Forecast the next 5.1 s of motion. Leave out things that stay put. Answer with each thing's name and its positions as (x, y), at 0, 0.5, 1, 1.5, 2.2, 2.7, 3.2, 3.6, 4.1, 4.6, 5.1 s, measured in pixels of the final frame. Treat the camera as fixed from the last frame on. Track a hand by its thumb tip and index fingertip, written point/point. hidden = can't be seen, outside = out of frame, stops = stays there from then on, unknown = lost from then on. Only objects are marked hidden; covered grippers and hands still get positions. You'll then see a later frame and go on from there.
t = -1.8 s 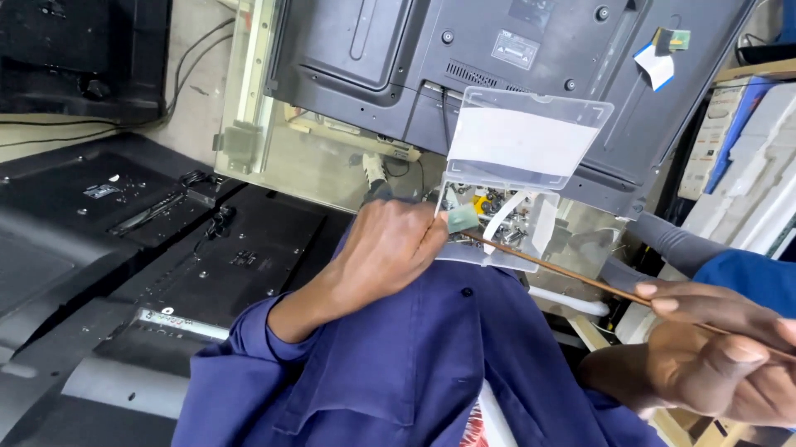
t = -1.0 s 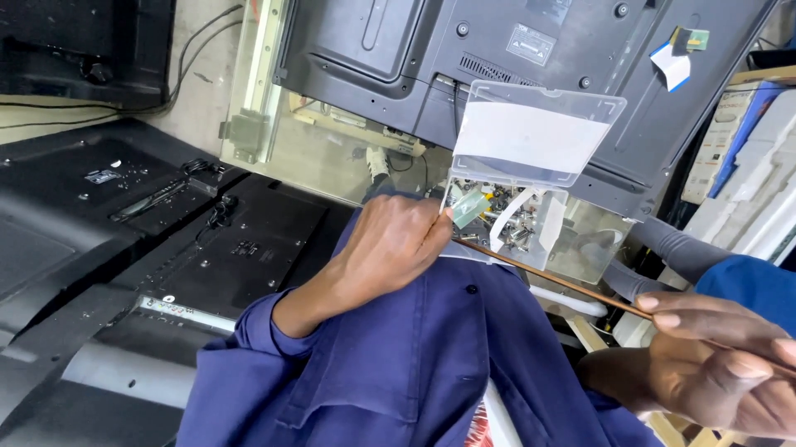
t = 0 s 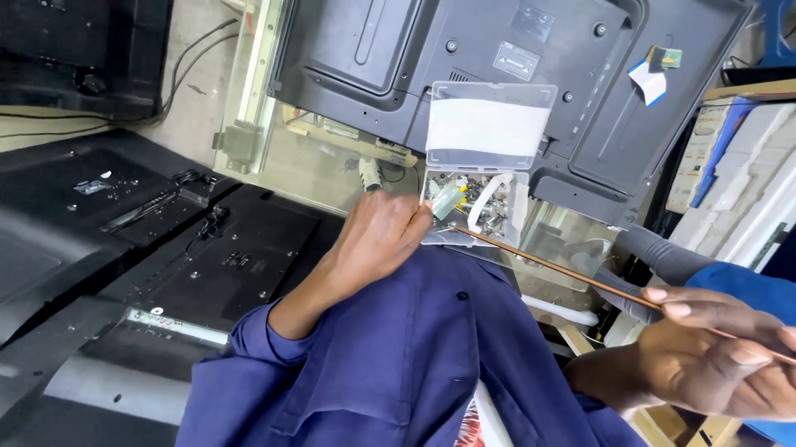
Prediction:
clear plastic screw box with hinged lid: (479, 183) (484, 100) (501, 70) (506, 71) (506, 71) (506, 71) (506, 71) (499, 72) (507, 122) (515, 175) (514, 180)
long screwdriver with yellow and black handle: (696, 323) (745, 314) (771, 325) (750, 305) (752, 309) (752, 316) (769, 324) (763, 317) (743, 315) (700, 306) (703, 314)
left hand: (425, 205)/(396, 231) (444, 132)/(423, 151) (469, 102)/(445, 119) (484, 154)/(484, 195) (462, 144)/(462, 181) (468, 104)/(476, 137) (477, 77)/(490, 92) (474, 97)/(445, 120) (461, 139)/(439, 167) (458, 190)/(428, 213) (456, 193)/(425, 219)
right hand: (758, 349)/(780, 321) outside outside (774, 313)/outside outside (791, 338)/outside outside (795, 329)/outside (792, 335)/outside (735, 324)/(760, 307) (769, 348)/(770, 311)

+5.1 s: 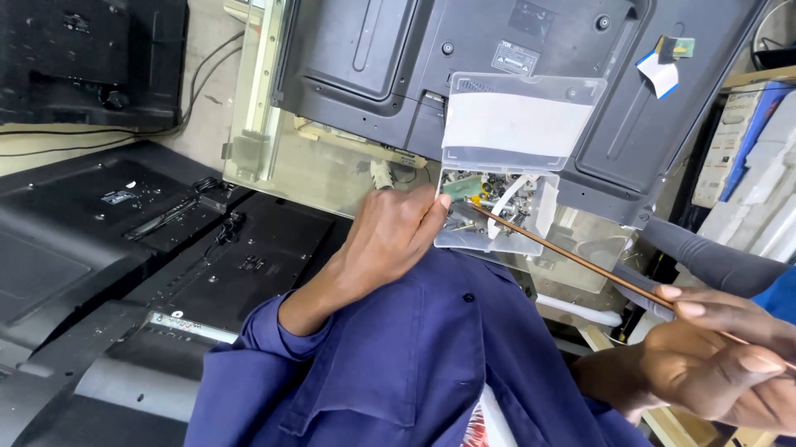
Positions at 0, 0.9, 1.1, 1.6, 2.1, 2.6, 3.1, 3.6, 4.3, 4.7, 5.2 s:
clear plastic screw box with hinged lid: (502, 184) (501, 184) (500, 185) (498, 185) (496, 180) (493, 129) (506, 66) (509, 65) (509, 65) (510, 66) (514, 103)
long screwdriver with yellow and black handle: (700, 320) (713, 330) (694, 341) (675, 339) (681, 341) (730, 325) (769, 331) (757, 317) (759, 329) (762, 333) (760, 337)
left hand: (444, 199)/(415, 224) (443, 199)/(415, 227) (443, 200)/(415, 226) (442, 200)/(415, 226) (442, 195)/(417, 223) (451, 147)/(426, 174) (471, 93)/(456, 124) (482, 131)/(492, 171) (444, 143)/(449, 133) (471, 100)/(443, 126) (462, 130)/(444, 156)
right hand: (769, 358)/(773, 317) (788, 374)/(750, 338) (746, 369)/(767, 364) (688, 357)/(715, 358) (702, 358)/(726, 357) (754, 335)/(777, 336) (789, 336)/outside (775, 323)/(792, 321) (767, 331)/(784, 332) (769, 335)/(787, 334) (792, 348)/outside

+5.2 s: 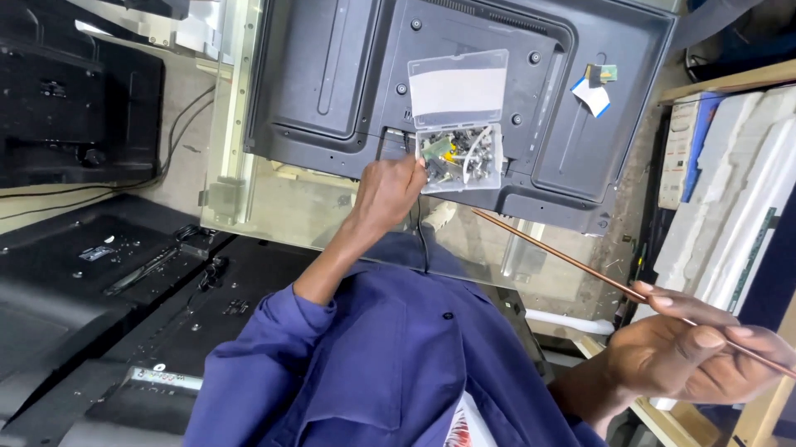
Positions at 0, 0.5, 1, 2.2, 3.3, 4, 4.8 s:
clear plastic screw box with hinged lid: (458, 134) (458, 200) (457, 204) (453, 206) (453, 210) (447, 173) (422, 78)
long screwdriver with yellow and black handle: (690, 323) (652, 328) (652, 332) (691, 365) (658, 372) (676, 368) (700, 358)
left hand: (419, 161)/(406, 186) (412, 225)/(395, 244) (412, 232)/(393, 255) (406, 237)/(386, 260) (408, 239)/(388, 262) (409, 198)/(397, 224) (404, 112)/(399, 143)
right hand: (716, 329)/(736, 328) (687, 345)/(702, 332) (697, 350)/(707, 338) (753, 401)/(712, 364) (673, 378)/(696, 360) (721, 401)/(756, 388) (738, 376)/(767, 376)

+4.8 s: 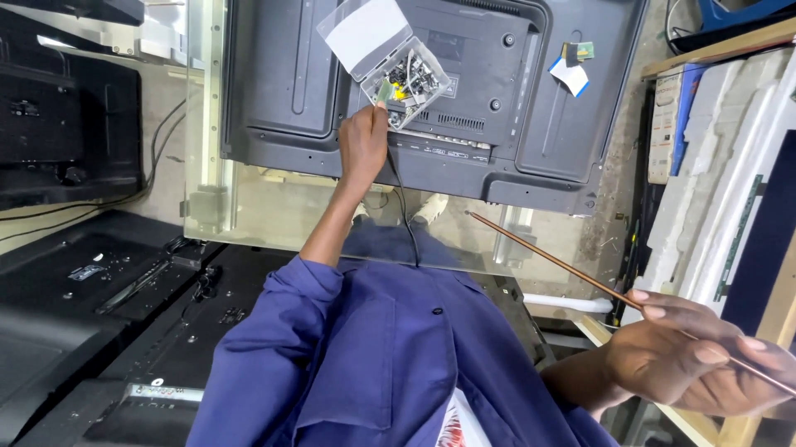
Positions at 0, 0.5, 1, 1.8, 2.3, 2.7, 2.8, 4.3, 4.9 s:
clear plastic screw box with hinged lid: (393, 68) (396, 68) (396, 68) (393, 68) (417, 119) (445, 176) (445, 178) (441, 189) (443, 192)
long screwdriver with yellow and black handle: (684, 332) (666, 321) (662, 317) (674, 322) (675, 324) (651, 307) (650, 306) (693, 335) (693, 337)
left hand: (379, 105)/(377, 136) (438, 192)/(441, 229) (443, 200)/(444, 229) (390, 102)/(366, 136) (388, 145)/(382, 177) (409, 200)/(393, 226) (409, 203)/(394, 229) (402, 213)/(386, 242) (404, 215)/(388, 244)
right hand: (722, 346)/(750, 345) (664, 317)/(688, 320) (663, 315)/(685, 312) (671, 319)/(693, 316) (693, 325)/(716, 322) (654, 307)/(679, 304) (651, 305)/(677, 303) (748, 379)/(785, 360) (747, 375)/(786, 362)

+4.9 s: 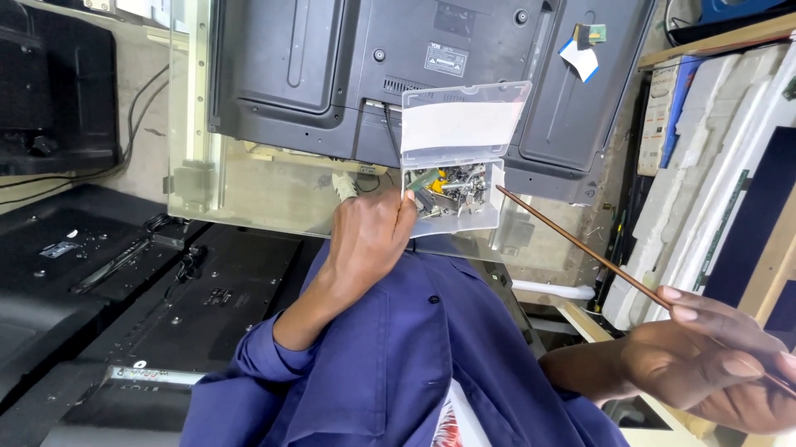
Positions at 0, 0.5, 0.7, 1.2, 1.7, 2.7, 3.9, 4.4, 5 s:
long screwdriver with yellow and black handle: (700, 328) (699, 329) (696, 329) (684, 329) (655, 333) (639, 327) (615, 321) (622, 323) (628, 327)
right hand: (752, 367)/(795, 354) (750, 364)/(795, 355) (745, 367)/(789, 354) (728, 361)/(777, 347) (701, 360)/(733, 337) (660, 337)/(696, 332) (620, 329)/(648, 321) (630, 328)/(663, 322) (650, 335)/(684, 333)

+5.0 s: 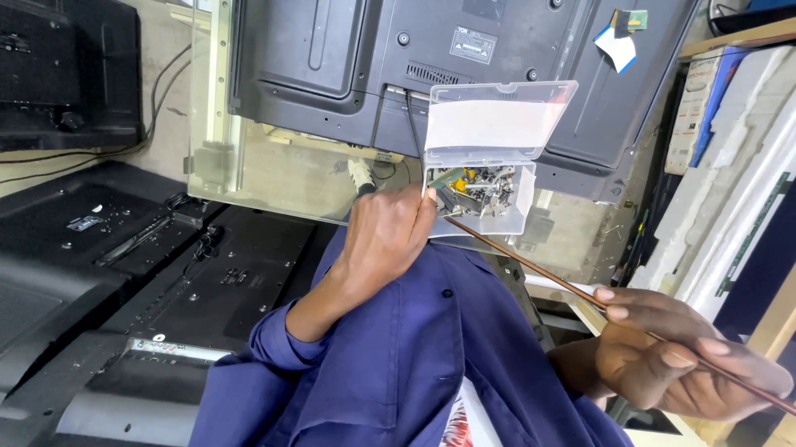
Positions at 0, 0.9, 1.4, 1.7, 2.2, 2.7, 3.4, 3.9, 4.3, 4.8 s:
clear plastic screw box with hinged lid: (483, 171) (471, 123) (468, 36) (467, 38) (468, 45) stops
long screwdriver with yellow and black handle: (659, 338) (698, 342) (682, 338) (673, 336) (607, 289) (522, 279) (384, 229) (338, 198) (391, 187) (483, 241)
left hand: (429, 194)/(408, 225) (433, 150)/(411, 182) (445, 78)/(426, 109) (436, 86)/(422, 118) (338, 140)/(380, 123) (283, 164)/(320, 145) (249, 194)/(262, 182) (235, 189)/(246, 184) (264, 180)/(273, 178) (307, 159)/(317, 157)
right hand: (682, 348)/(722, 349) (740, 366)/(776, 355) (715, 345)/(738, 343) (700, 343)/(725, 336) (600, 284)/(640, 273) (513, 275)/(550, 261) (372, 226)/(397, 203) (320, 194)/(339, 170) (369, 185)/(376, 175) (482, 241)/(484, 225)

